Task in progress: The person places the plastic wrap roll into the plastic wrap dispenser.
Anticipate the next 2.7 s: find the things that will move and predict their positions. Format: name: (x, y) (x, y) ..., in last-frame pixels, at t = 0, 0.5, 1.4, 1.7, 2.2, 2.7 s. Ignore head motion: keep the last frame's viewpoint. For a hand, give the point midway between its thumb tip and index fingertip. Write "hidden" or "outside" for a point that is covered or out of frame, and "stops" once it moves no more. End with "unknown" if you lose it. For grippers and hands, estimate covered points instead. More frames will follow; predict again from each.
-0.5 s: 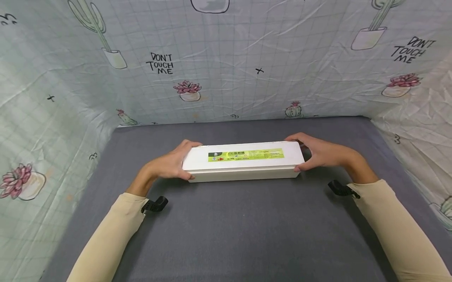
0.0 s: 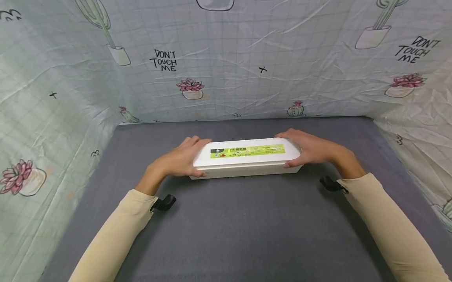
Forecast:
left hand: (207, 157) (207, 157) (212, 152) (216, 152) stops
right hand: (277, 151) (274, 154) (272, 150) (268, 150) stops

